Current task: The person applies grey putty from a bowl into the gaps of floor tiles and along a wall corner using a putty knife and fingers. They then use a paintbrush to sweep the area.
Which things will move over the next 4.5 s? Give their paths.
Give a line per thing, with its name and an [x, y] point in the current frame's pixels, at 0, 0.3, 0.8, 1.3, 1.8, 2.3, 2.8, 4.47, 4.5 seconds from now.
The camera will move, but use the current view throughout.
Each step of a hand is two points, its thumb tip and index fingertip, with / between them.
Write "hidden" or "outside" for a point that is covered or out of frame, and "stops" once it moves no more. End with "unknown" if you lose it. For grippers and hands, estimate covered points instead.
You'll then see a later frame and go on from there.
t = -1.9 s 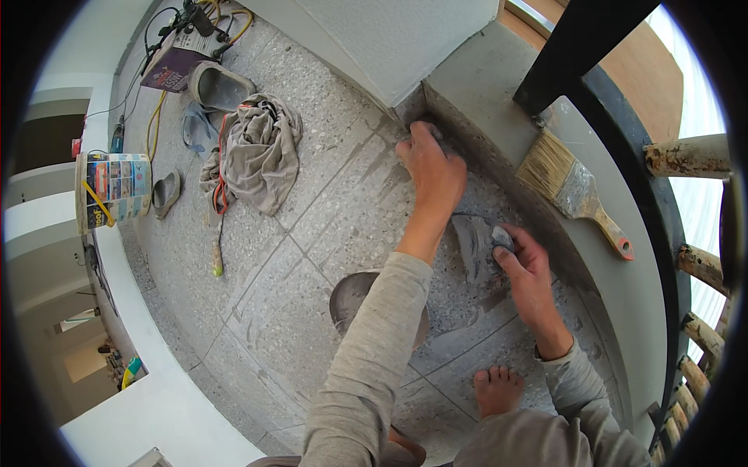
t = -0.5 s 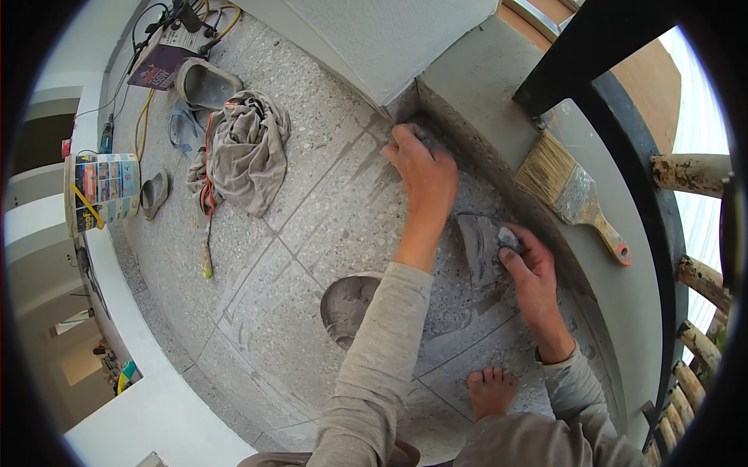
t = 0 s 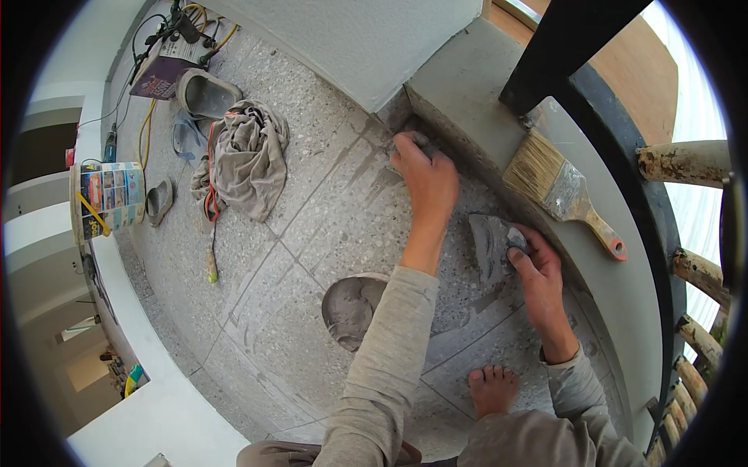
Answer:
grey putty-covered scraper: [496, 246] [488, 246] [491, 248] [484, 245] [486, 246] [487, 244] [479, 240] stops
left hand: [432, 155]/[413, 132] [426, 149]/[406, 128] [410, 155]/[412, 119] [406, 147]/[410, 133] [411, 157]/[408, 123] [402, 168]/[399, 156] [389, 154]/[414, 118] [390, 155]/[410, 121] [387, 155]/[407, 121]
right hand: [512, 247]/[509, 225] [505, 246]/[502, 225] [510, 248]/[506, 226] [504, 245]/[500, 224] [505, 246]/[502, 224] [505, 242]/[502, 222] [498, 239]/[494, 219] stops

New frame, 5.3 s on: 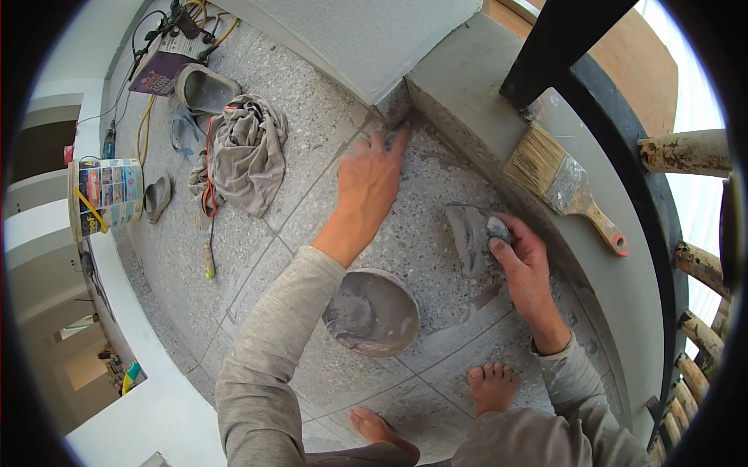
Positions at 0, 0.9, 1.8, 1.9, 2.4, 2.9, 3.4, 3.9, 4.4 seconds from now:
grey putty-covered scraper: [475, 236] [477, 239] [480, 236] [480, 236] [477, 237] [447, 286] [382, 342] [414, 286] [421, 153]
left hand: [385, 161]/[403, 129] [423, 169]/[412, 138] [433, 126]/[426, 110] [434, 131]/[428, 116] [418, 146]/[414, 119] [320, 318]/[318, 288] [376, 372]/[382, 350] [377, 373]/[382, 348] [343, 410]/[355, 386]
right hand: [494, 236]/[491, 215] [492, 238]/[489, 216] [496, 236]/[494, 214] [494, 236]/[492, 214] [494, 237]/[492, 215] [455, 297]/[450, 266] [401, 347]/[382, 334] [429, 274]/[419, 268] [437, 145]/[436, 142]

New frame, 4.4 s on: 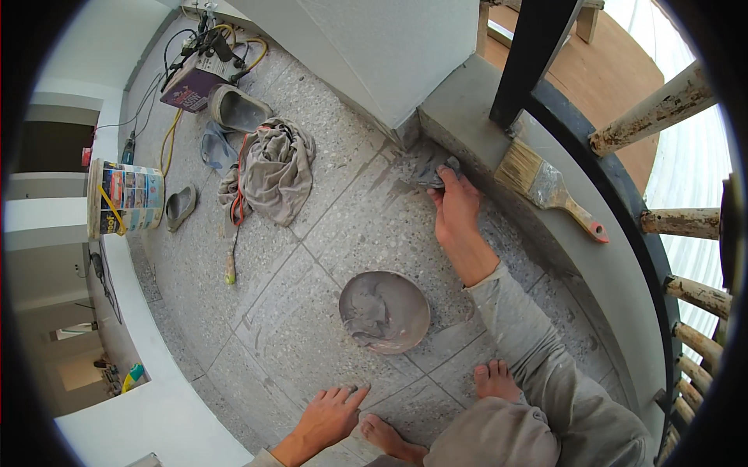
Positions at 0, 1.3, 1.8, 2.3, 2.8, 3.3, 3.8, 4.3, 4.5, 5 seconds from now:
grey putty-covered scraper: [429, 172] [421, 161] [422, 163] [414, 152] [412, 142] [423, 153] [420, 147] [422, 152] [440, 184] [465, 233]
left hand: [354, 411]/[367, 386] [321, 415]/[323, 396] [320, 414]/[319, 395] [320, 417]/[319, 397] [321, 416]/[319, 397] [321, 414]/[319, 394] [322, 413]/[321, 393] [323, 406]/[324, 385] [344, 344]/[350, 312] [422, 177]/[402, 132]
right hand: [442, 164]/[441, 162] [417, 171]/[431, 152] [429, 160]/[430, 157] [413, 151]/[428, 144] [401, 146]/[418, 136] [419, 173]/[431, 148] [414, 168]/[428, 146] [416, 165]/[431, 150] [435, 195]/[448, 182] [463, 246]/[476, 233]

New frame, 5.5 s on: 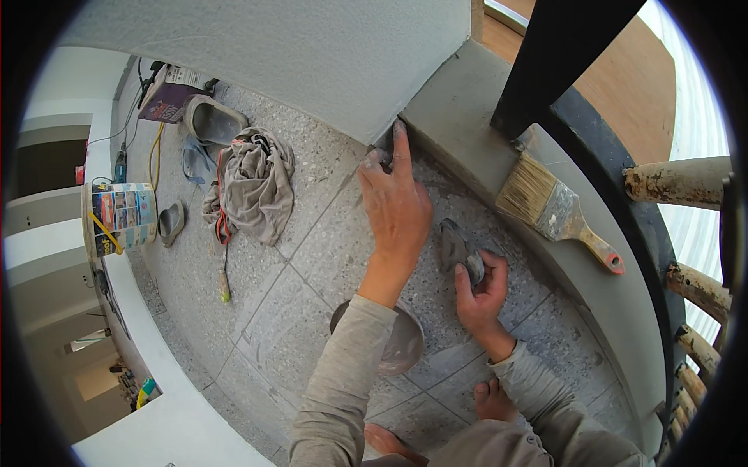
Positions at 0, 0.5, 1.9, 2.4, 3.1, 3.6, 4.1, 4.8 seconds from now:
grey putty-covered scraper: [459, 250] [462, 250] [462, 259] [466, 261] stops
left hand: [406, 179]/[395, 125] [409, 183]/[403, 134] [403, 156]/[411, 152] [402, 151]/[405, 136] [419, 150]/[410, 131] [421, 154]/[403, 130] [421, 155]/[403, 130] [425, 164]/[403, 126]

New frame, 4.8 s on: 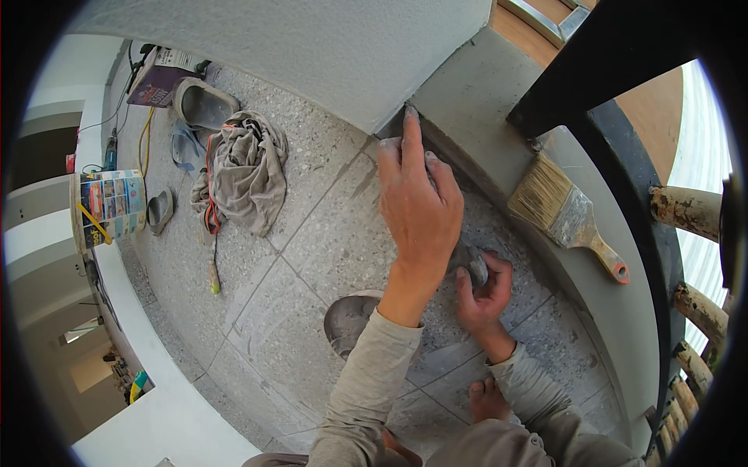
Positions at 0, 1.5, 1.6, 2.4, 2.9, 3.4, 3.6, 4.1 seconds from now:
grey putty-covered scraper: [471, 262] [466, 253] [468, 253] [481, 257] [471, 227] [418, 150] [397, 224] [412, 327]
left hand: [430, 155]/[407, 113] [431, 142]/[425, 119] [437, 142]/[425, 114] [446, 183]/[428, 153] [368, 257]/[360, 230] [379, 337]/[370, 307] [358, 359]/[340, 336] [374, 384]/[369, 371]

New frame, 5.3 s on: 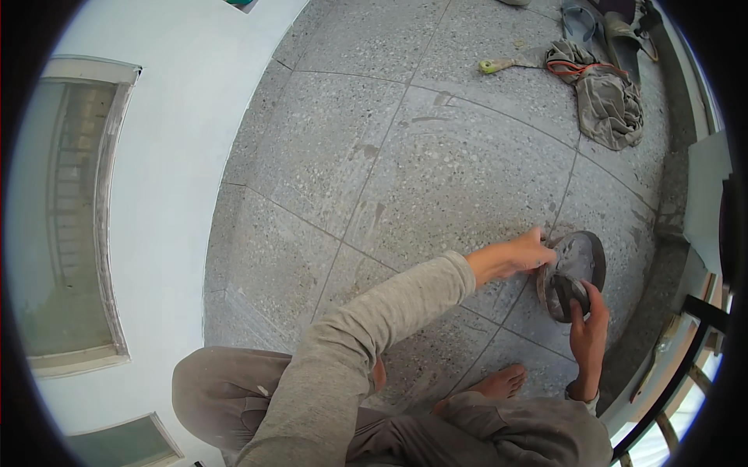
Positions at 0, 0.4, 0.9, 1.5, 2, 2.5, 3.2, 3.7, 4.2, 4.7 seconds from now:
grey putty-covered scraper: [569, 295] [556, 257] [467, 63] [446, 34] [453, 40] [441, 48] outside [451, 13] [454, 10] [431, 50]
round bowl of grey putty: [572, 276] [560, 238] [330, 109] [323, 105] [353, 110] [347, 98] [353, 96] [354, 100] stops
left hand: [547, 251]/[542, 239] [541, 203]/[551, 208] [322, 96]/[358, 98] [288, 114]/[320, 116] [306, 130]/[336, 124] [302, 130]/[326, 117] [302, 131]/[326, 117] [304, 135]/[327, 120] [310, 139]/[331, 126] [309, 138]/[332, 125]
right hand: [580, 299]/[585, 280] [560, 262]/[562, 238] [479, 62]/[472, 46] [465, 27]/[446, 25] [475, 30]/[454, 24] [461, 44]/[443, 34] [465, 2]/outside [459, 14]/[449, 5] [462, 11]/[453, 2] [451, 50]/[432, 40]

